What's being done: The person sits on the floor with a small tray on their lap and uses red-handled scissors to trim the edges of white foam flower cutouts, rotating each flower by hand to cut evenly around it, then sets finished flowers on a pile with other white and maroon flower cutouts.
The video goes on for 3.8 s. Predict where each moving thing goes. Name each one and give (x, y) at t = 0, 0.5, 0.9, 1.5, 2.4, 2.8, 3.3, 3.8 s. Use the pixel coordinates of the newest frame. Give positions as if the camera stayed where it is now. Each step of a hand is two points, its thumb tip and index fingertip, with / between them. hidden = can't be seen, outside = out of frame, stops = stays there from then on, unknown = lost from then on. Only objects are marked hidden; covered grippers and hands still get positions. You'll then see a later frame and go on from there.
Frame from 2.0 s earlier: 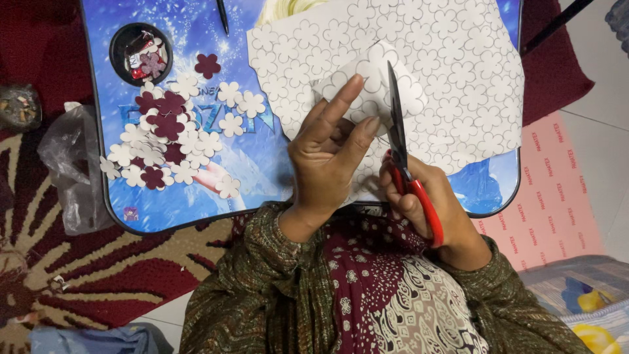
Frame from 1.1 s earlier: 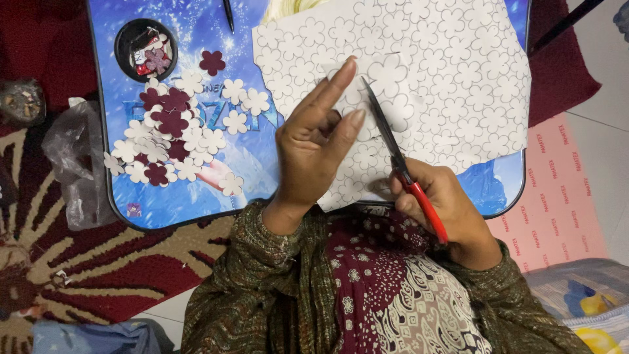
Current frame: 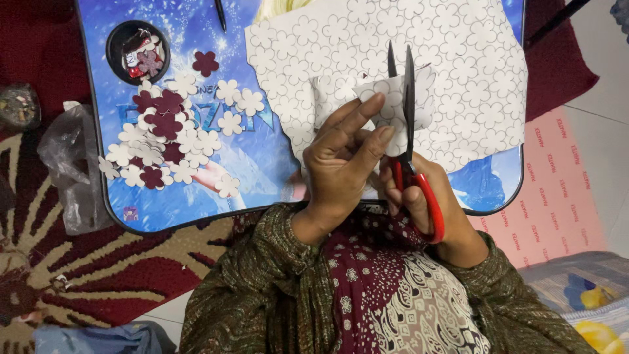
small white flower-patterned foam piece: (385, 110) (385, 112) (377, 109) (376, 113) (383, 115) (383, 114) (376, 117) (365, 120)
left hand: (387, 137)/(377, 103) (385, 137)/(374, 102) (374, 133)/(366, 103) (369, 128)/(367, 108) (378, 139)/(382, 113) (379, 138)/(381, 113) (369, 133)/(357, 87) (360, 126)/(341, 79)
right hand: (413, 195)/(385, 179) (413, 194)/(389, 184) (410, 192)/(391, 184) (408, 186)/(390, 180) (415, 206)/(390, 176) (411, 200)/(397, 181) (410, 205)/(402, 186) (408, 207)/(408, 191)

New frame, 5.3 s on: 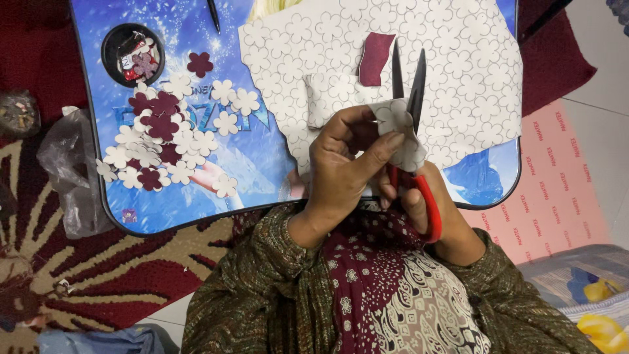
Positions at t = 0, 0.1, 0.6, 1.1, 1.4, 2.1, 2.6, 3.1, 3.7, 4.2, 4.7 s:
red-handled scissors: (409, 157) (410, 157) (409, 160) (416, 162) (415, 163) (406, 164) (403, 161) (463, 123) (411, 143) (404, 152) (405, 151)
small white flower-patterned foam piece: (400, 133) (400, 133) (398, 133) (399, 146) (394, 147) (369, 139) (360, 126) (396, 158) (360, 106) (367, 109) (367, 111)
left hand: (393, 140)/(383, 119) (395, 140)/(385, 125) (391, 131)/(384, 113) (394, 135)/(385, 106) (389, 134)/(379, 97) (369, 129)/(357, 82) (361, 108)/(357, 70) (406, 146)/(407, 115) (365, 112)/(367, 81) (373, 117)/(368, 87) (372, 118)/(372, 87)
right hand: (418, 198)/(378, 169) (418, 198)/(378, 170) (417, 197)/(383, 180) (424, 202)/(386, 179) (426, 204)/(387, 183) (420, 202)/(395, 188) (413, 198)/(395, 186) (410, 154)/(417, 134) (414, 185)/(380, 156) (402, 192)/(375, 160) (401, 191)/(385, 172)

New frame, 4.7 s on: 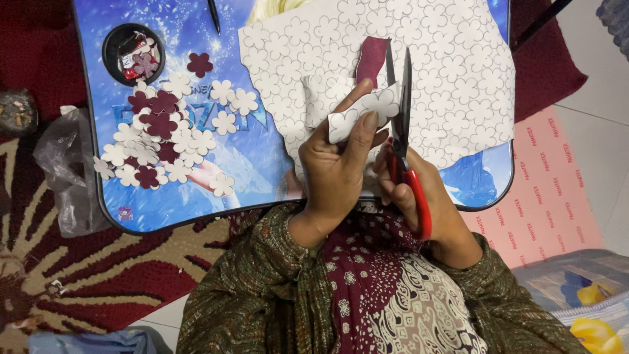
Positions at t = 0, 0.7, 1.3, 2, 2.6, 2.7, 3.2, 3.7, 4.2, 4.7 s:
red-handled scissors: (400, 152) (395, 159) (397, 159) (398, 165) (396, 166) (396, 167) (404, 156) (404, 156) (404, 156) (414, 157)
small white flower-patterned foam piece: (364, 112) (351, 105) (358, 108) (351, 97) (355, 90) (355, 90) (370, 113) (384, 118) (381, 117) (382, 131)
left hand: (368, 119)/(368, 89) (359, 112)/(349, 78) (367, 115)/(358, 82) (362, 109)/(345, 72) (359, 104)/(340, 65) (360, 103)/(338, 65) (378, 123)/(366, 99) (389, 131)/(376, 126) (389, 127)/(378, 112) (391, 138)/(387, 116)
right hand: (396, 191)/(381, 173) (402, 196)/(375, 178) (410, 197)/(375, 176) (412, 198)/(386, 192) (409, 201)/(394, 198) (409, 199)/(395, 199) (420, 196)/(382, 177) (418, 199)/(375, 173) (416, 196)/(384, 180) (432, 202)/(381, 161)

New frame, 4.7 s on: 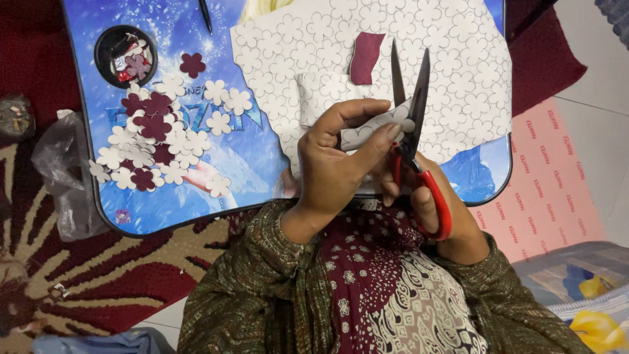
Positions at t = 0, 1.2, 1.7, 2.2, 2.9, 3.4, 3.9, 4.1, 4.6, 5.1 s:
red-handled scissors: (411, 153) (405, 163) (401, 165) (398, 160) (406, 160) (406, 160) (405, 161) (403, 160) stops
small white flower-patterned foam piece: (377, 128) (352, 107) (349, 98) (358, 79) (378, 85) (379, 86) (378, 81) (377, 79) (387, 78) (390, 85)
left hand: (387, 134)/(383, 112) (363, 114)/(336, 71) (351, 105)/(310, 52) (361, 105)/(324, 54) (381, 122)/(352, 69) (382, 123)/(356, 74) (375, 118)/(350, 68) (370, 118)/(344, 68) (364, 116)/(336, 65) (360, 110)/(332, 60)
right hand: (429, 198)/(378, 158) (425, 199)/(388, 186) (418, 203)/(398, 196) (407, 195)/(391, 191) (418, 203)/(381, 176) (420, 203)/(381, 176) (418, 199)/(388, 180) (416, 198)/(390, 183) (412, 199)/(395, 190) (408, 200)/(395, 193)

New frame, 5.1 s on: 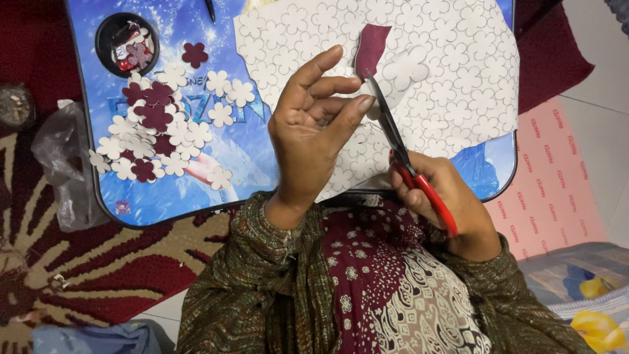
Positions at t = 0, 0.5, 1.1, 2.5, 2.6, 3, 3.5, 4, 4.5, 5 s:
small white flower-patterned foam piece: (395, 79) (375, 72) (367, 97) (385, 111) (385, 111) (381, 108) (377, 107) (360, 105) (362, 97) (379, 101)
left hand: (364, 103)/(337, 52) (372, 113)/(350, 62) (366, 108)/(362, 97) (394, 126)/(392, 114) (394, 126)/(393, 120) (388, 122)/(388, 116) (386, 121)/(382, 108) (368, 111)/(366, 106) (367, 114)/(370, 96) (382, 128)/(368, 81)
right hand: (411, 196)/(397, 189) (410, 192)/(391, 178) (416, 195)/(394, 180) (422, 192)/(395, 178) (421, 192)/(396, 177) (417, 190)/(395, 175) (417, 189)/(398, 175) (414, 188)/(394, 173) (412, 205)/(388, 175) (415, 202)/(390, 170)

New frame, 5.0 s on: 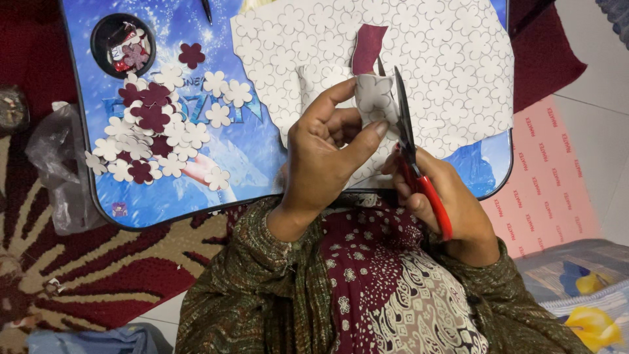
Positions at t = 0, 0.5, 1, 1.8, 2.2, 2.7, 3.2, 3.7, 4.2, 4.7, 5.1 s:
small white flower-patterned foam piece: (376, 100) (378, 102) (378, 96) (385, 88) (400, 90) (406, 100) (403, 108) (398, 113) (407, 97) (402, 98) (402, 100)
left hand: (379, 128)/(365, 81) (379, 130)/(367, 80) (374, 123)/(363, 73) (361, 104)/(345, 67) (382, 117)/(368, 85) (386, 124)/(374, 85) (376, 117)/(362, 78) (372, 114)/(354, 73) (383, 123)/(380, 105) (394, 128)/(390, 124) (397, 131)/(388, 131)
right hand: (413, 200)/(387, 170) (416, 201)/(393, 175) (412, 203)/(398, 180) (403, 199)/(399, 183) (414, 197)/(390, 173) (428, 196)/(394, 175) (423, 200)/(400, 185) (414, 200)/(400, 187) (421, 201)/(392, 179) (435, 201)/(396, 175) (432, 203)/(393, 170)

